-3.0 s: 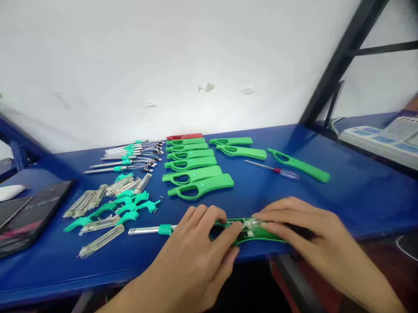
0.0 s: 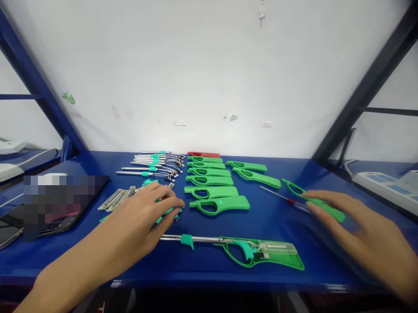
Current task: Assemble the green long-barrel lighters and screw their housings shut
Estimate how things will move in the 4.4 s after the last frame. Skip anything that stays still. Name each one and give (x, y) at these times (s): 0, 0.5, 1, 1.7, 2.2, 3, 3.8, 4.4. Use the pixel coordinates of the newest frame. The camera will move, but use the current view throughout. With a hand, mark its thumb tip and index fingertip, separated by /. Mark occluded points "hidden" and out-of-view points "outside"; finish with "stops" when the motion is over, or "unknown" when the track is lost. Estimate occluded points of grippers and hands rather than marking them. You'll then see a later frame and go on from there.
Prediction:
green long-barrel lighter body: (240, 249) (240, 249) (239, 248) (239, 249) (238, 250) (238, 249) (234, 252) (236, 240)
green housing cover half: (315, 201) (316, 202) (318, 214) (258, 250) (256, 249) (259, 247) (251, 246) (254, 239)
left hand: (176, 210)/(184, 212) (171, 234)/(190, 232) (174, 236)/(197, 229) (198, 248)/(220, 236) (210, 249)/(228, 242) (216, 245)/(231, 242) (219, 246)/(228, 243) (191, 235)/(210, 224)
right hand: (309, 210)/(304, 200) (325, 209)/(324, 203) (345, 247)/(327, 224) (299, 272)/(277, 251) (296, 267)/(273, 249) (289, 264)/(269, 246) (251, 258)/(243, 244) (259, 250)/(251, 237)

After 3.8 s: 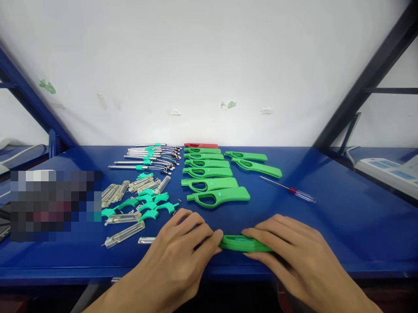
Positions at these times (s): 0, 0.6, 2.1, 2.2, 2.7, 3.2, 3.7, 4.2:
green long-barrel lighter body: (234, 243) (235, 232) (230, 243) (230, 245) (227, 253) (228, 239) (229, 241) (232, 244)
green housing cover half: (251, 241) (255, 234) (255, 244) (255, 246) (252, 256) (248, 238) (248, 239) (252, 243)
left hand: (217, 241)/(227, 236) (188, 229)/(207, 218) (212, 248)/(221, 224) (215, 249)/(221, 230) (207, 251)/(218, 238) (198, 239)/(220, 221) (210, 245)/(222, 229) (188, 252)/(227, 231)
right hand: (251, 250)/(242, 236) (260, 241)/(251, 229) (261, 254)/(252, 237) (262, 256)/(251, 238) (272, 268)/(255, 254) (259, 245)/(254, 234) (261, 245)/(251, 233) (258, 231)/(251, 227)

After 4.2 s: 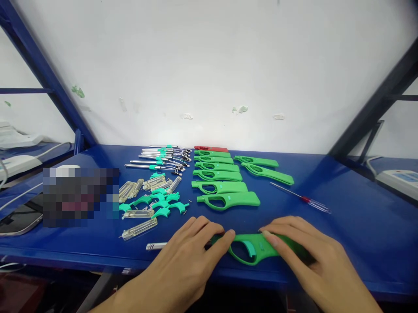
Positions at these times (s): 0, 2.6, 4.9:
green long-barrel lighter body: (242, 248) (239, 242) (238, 238)
green housing cover half: (263, 247) (262, 243) (245, 235)
red-handled screwdriver: (304, 198) (290, 252) hidden
left hand: (198, 250)/(237, 234) (228, 230)/(227, 238) (302, 250)/(336, 241)
right hand: (269, 237)/(261, 232) (324, 273)/(314, 263) unknown

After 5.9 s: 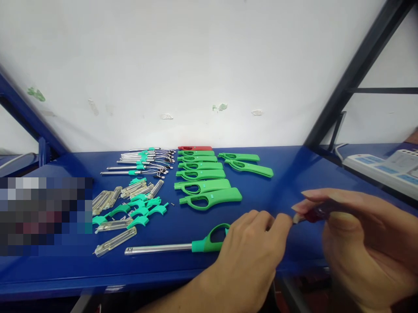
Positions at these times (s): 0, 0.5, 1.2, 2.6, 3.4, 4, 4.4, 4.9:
green housing cover half: (225, 234) (222, 234) (249, 235) stops
red-handled screwdriver: (311, 215) (301, 209) (286, 203) (290, 208) (289, 209) (291, 210) stops
left hand: (270, 236)/(288, 229) (280, 237)/(286, 223) (225, 249)/(247, 231) (220, 253)/(246, 233) stops
right hand: (316, 204)/(314, 195) (306, 202)/(303, 191) (287, 197)/(291, 177) (305, 206)/(304, 185) (299, 208)/(301, 187) (289, 208)/(318, 183) (287, 210)/(308, 191) (290, 207)/(310, 185)

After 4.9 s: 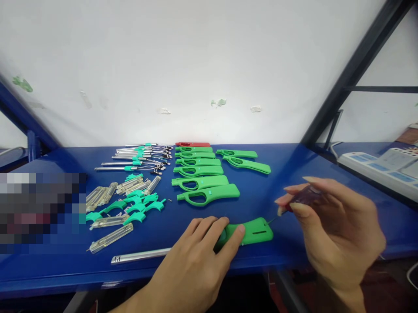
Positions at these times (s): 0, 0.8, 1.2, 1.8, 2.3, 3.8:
green long-barrel lighter body: (219, 240) (219, 240) (219, 240) (218, 240) (218, 240) (233, 243)
green housing cover half: (247, 232) (247, 232) (247, 232) (247, 232) (247, 232) (255, 243)
red-handled screwdriver: (291, 206) (291, 208) (291, 209) (293, 211) (293, 212) (268, 209)
left hand: (219, 247)/(243, 228) (219, 248)/(242, 228) (219, 248)/(242, 228) (219, 248)/(242, 229) (220, 249)/(242, 229) (241, 247)/(258, 242)
right hand: (287, 203)/(309, 181) (298, 204)/(303, 182) (301, 208)/(308, 182) (297, 207)/(313, 185) (311, 214)/(313, 187) (278, 258)/(261, 223)

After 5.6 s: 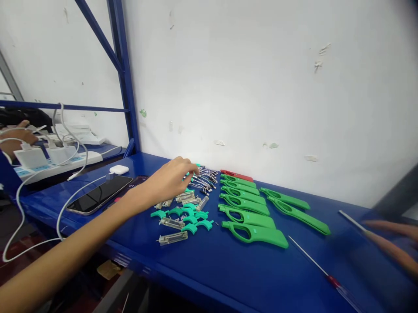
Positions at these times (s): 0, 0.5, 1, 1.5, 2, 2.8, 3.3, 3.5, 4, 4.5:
green housing base half: (299, 217) (299, 217) (298, 215) (302, 208) (280, 284) (276, 273) (280, 276) (279, 280) stops
green housing cover half: (299, 214) (299, 214) (298, 212) (302, 206) (279, 279) (335, 248) (340, 250) stops
metal barrel with teal collar and wires: hidden hidden hidden (182, 164) (193, 213) (224, 254) (226, 253) (226, 253) (219, 256) (215, 262)
left hand: (193, 175)/(198, 177) (185, 185)/(188, 178) unknown

